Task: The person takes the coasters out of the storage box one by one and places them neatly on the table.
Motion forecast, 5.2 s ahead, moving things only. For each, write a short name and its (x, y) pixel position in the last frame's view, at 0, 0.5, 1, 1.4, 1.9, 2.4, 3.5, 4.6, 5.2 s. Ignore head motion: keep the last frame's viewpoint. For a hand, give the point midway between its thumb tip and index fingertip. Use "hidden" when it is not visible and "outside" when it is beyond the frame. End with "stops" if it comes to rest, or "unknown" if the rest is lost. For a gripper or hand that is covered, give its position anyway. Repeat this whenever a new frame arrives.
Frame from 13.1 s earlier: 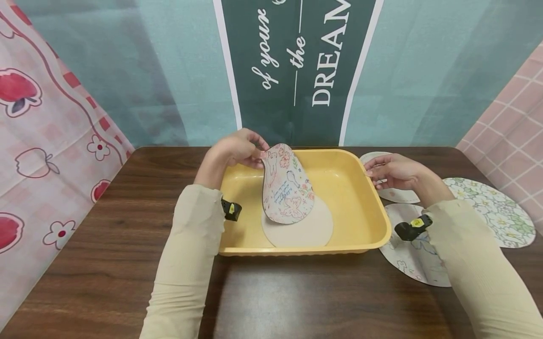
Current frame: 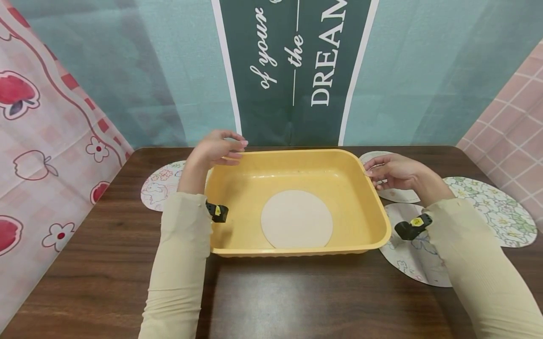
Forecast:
left hand: (249, 142) (263, 150) (270, 159) (273, 166) (282, 168) (281, 177) (277, 178) (282, 189) (280, 188)

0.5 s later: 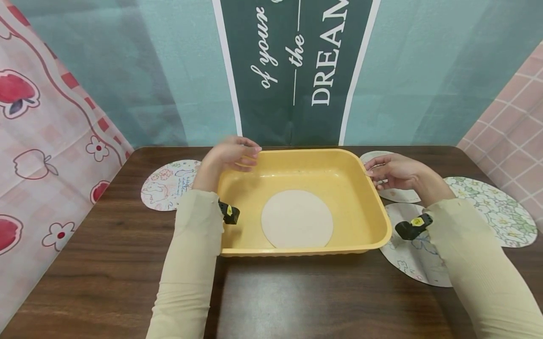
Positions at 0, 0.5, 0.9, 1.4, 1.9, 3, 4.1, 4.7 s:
left hand: (264, 150) (270, 159) (274, 166) (282, 168) (282, 177) (278, 178) (283, 189) (280, 188)

